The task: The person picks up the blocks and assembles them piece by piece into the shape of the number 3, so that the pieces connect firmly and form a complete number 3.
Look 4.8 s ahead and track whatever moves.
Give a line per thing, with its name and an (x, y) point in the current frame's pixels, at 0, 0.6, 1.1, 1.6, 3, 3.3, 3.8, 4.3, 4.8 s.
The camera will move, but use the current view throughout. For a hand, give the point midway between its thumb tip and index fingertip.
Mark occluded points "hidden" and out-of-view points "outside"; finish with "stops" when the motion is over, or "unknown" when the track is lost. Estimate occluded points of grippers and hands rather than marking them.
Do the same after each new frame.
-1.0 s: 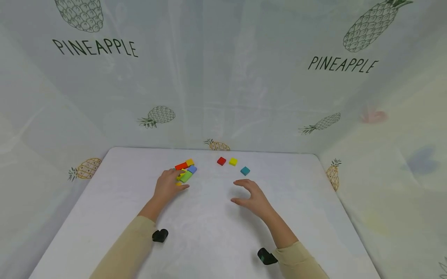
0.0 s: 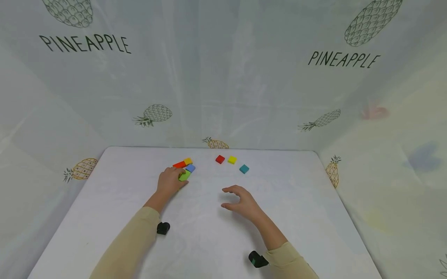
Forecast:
light green rectangular block: (184, 175) (185, 177) (185, 177) (197, 179) (222, 199) stops
left hand: (185, 180) (183, 181) (181, 182) (194, 183) (221, 203) (221, 204) (219, 202) stops
right hand: (223, 200) (223, 200) (222, 200) (226, 195) (234, 201) (232, 202) stops

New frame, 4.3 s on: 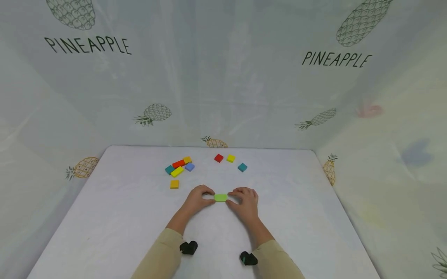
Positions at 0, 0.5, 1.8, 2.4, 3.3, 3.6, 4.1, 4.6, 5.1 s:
teal square block: (242, 167) (242, 167) (242, 167) (242, 167) (241, 166) (241, 166) (241, 166) (239, 170) (237, 179)
right hand: (228, 199) (228, 199) (230, 198) (240, 179) (241, 169) (242, 167) (243, 168) (241, 172) (239, 181)

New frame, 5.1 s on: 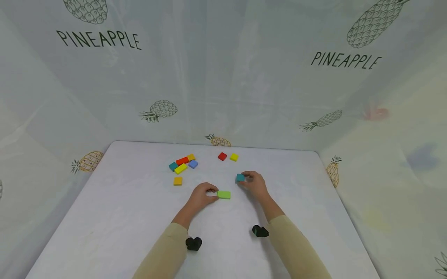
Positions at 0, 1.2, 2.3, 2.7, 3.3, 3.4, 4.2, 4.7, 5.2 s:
teal square block: (240, 177) (236, 193) stops
right hand: (242, 180) (237, 196) (235, 198) (235, 197) (235, 195) (235, 192) (234, 170) (233, 165) (231, 161)

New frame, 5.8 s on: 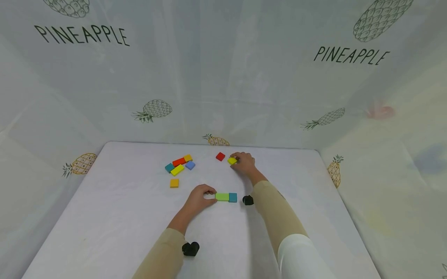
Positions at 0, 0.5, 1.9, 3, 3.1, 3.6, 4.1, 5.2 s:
yellow square block: (232, 160) (232, 162) (237, 184) (237, 188) stops
right hand: (232, 162) (232, 163) (236, 186) (237, 191) (237, 192) (236, 192) (237, 192) (230, 175)

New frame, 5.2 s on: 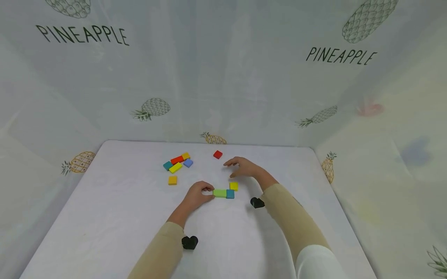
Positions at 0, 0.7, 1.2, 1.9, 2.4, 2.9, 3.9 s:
red square block: (218, 154) (218, 154) (217, 154) (218, 156) (220, 158) (225, 167) (231, 188)
right hand: (227, 172) (219, 162) (218, 158) (217, 157) (219, 161) (223, 169) (232, 191)

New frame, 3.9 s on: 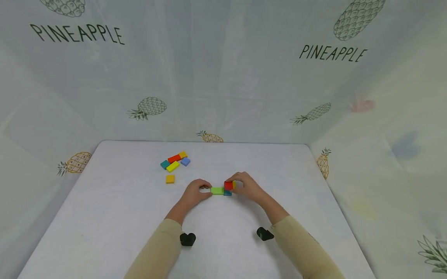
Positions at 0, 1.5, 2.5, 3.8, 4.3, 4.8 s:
red square block: (228, 185) (233, 200) stops
right hand: (229, 188) (235, 204) (235, 204) (235, 203) (235, 202) (235, 198)

